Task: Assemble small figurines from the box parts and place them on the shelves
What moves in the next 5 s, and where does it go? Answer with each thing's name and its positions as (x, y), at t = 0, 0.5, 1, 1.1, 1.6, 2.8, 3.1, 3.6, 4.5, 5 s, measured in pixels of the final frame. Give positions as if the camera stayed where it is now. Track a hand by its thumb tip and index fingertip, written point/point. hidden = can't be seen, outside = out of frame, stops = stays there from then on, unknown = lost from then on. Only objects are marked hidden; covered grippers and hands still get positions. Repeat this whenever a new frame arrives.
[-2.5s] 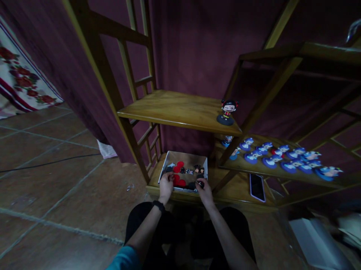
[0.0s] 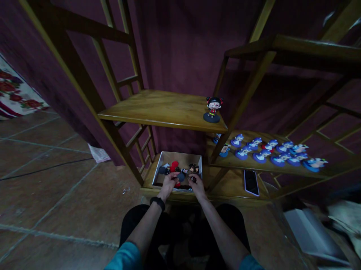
small black-haired doll figurine: (192, 179) (188, 180) (189, 180) (189, 179) (189, 179) (190, 180) (190, 180) (189, 180) (187, 180) (185, 176)

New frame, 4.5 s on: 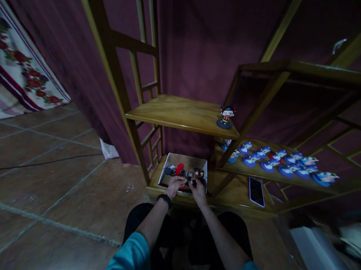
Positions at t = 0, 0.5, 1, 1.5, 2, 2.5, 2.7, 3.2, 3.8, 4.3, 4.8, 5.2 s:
small black-haired doll figurine: (193, 182) (192, 178) (192, 178) (190, 182) (189, 181) (190, 184) (189, 186) (187, 182) (185, 178) (183, 179) (178, 180) (182, 191)
dark gray round figurine base: (187, 181) (186, 178) (184, 180) (182, 184) (182, 184) (182, 186) (181, 188) (180, 186) (184, 187) (183, 188) (184, 183) (188, 186)
left hand: (188, 179)/(185, 180) (188, 178)/(187, 178) (185, 180)/(184, 179) (182, 185)/(181, 183) (182, 185)/(181, 182) (183, 187)/(181, 184) (182, 188)/(180, 186) (181, 186)/(178, 187) (181, 185)/(180, 184) (182, 185)/(180, 184) (181, 186)/(179, 182) (184, 196)/(183, 181)
right hand: (191, 183)/(191, 179) (191, 181)/(189, 176) (189, 180)/(189, 174) (188, 184)/(185, 179) (188, 184)/(185, 179) (188, 187)/(185, 183) (188, 189)/(184, 186) (186, 188)/(183, 178) (187, 184)/(186, 179) (186, 186)/(185, 181) (189, 187)/(188, 178) (190, 192)/(188, 182)

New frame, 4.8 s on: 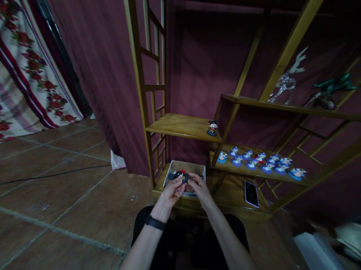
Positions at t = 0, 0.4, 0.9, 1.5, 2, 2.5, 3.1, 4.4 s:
small black-haired doll figurine: (180, 176) (184, 184) (186, 190) (188, 191) (188, 190) (188, 191) (189, 189) (193, 182)
dark gray round figurine base: (186, 178) (189, 180) (190, 181) (191, 183) (191, 180) (191, 181) (192, 180) (193, 191)
left hand: (183, 181)/(182, 178) (186, 187)/(185, 177) (186, 184)/(187, 178) (188, 185)/(187, 179) (188, 184)/(186, 178) (189, 185)/(187, 178) (189, 184)/(187, 178) (194, 188)/(194, 185)
right hand: (189, 180)/(189, 175) (190, 183)/(189, 176) (193, 187)/(190, 180) (195, 187)/(191, 180) (196, 188)/(191, 185) (197, 188)/(191, 189) (197, 186)/(192, 186) (195, 187)/(194, 188)

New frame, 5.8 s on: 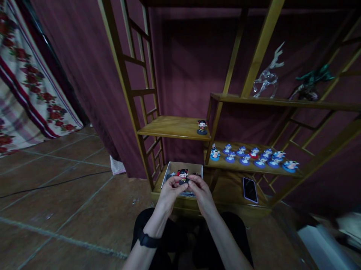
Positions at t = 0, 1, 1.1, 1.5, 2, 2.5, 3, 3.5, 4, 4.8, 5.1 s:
small black-haired doll figurine: (183, 175) (179, 170) (179, 170) (180, 170) (185, 175) (186, 177) (182, 176) (181, 177) (181, 178) (182, 181) (178, 181)
left hand: (187, 185)/(183, 180) (180, 180)/(180, 174) (179, 179)/(180, 174) (183, 180)/(180, 175) (189, 186)/(183, 178) (185, 186)/(182, 176) (182, 185)/(182, 179) (179, 182)/(181, 183) (182, 187)/(181, 184) (182, 187)/(181, 184) (179, 188)/(178, 184)
right hand: (191, 182)/(190, 178) (192, 180)/(190, 174) (192, 180)/(190, 174) (191, 181)/(190, 175) (192, 181)/(190, 178) (191, 183)/(191, 180) (190, 183)/(189, 180) (188, 184)/(187, 182) (190, 182)/(188, 182) (188, 185)/(188, 180) (184, 185)/(184, 181)

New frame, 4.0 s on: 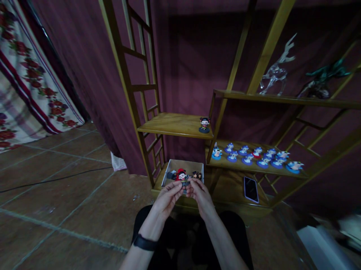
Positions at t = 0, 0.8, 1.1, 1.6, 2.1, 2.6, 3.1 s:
small black-haired doll figurine: (182, 176) (182, 179) (179, 180) (173, 169) (175, 154) (175, 142) (170, 143)
dark gray round figurine base: (186, 183) (186, 183) (183, 185) (176, 176) (178, 161) (178, 149) (172, 149)
left hand: (183, 186)/(182, 182) (183, 186)/(182, 182) (180, 186)/(179, 183) (175, 176)/(174, 173) (177, 160)/(178, 156) (177, 152)/(177, 146) (171, 152)/(171, 145)
right hand: (192, 181)/(189, 181) (189, 184)/(189, 179) (185, 184)/(185, 179) (180, 174)/(180, 170) (184, 159)/(183, 155) (185, 148)/(182, 146) (179, 148)/(177, 144)

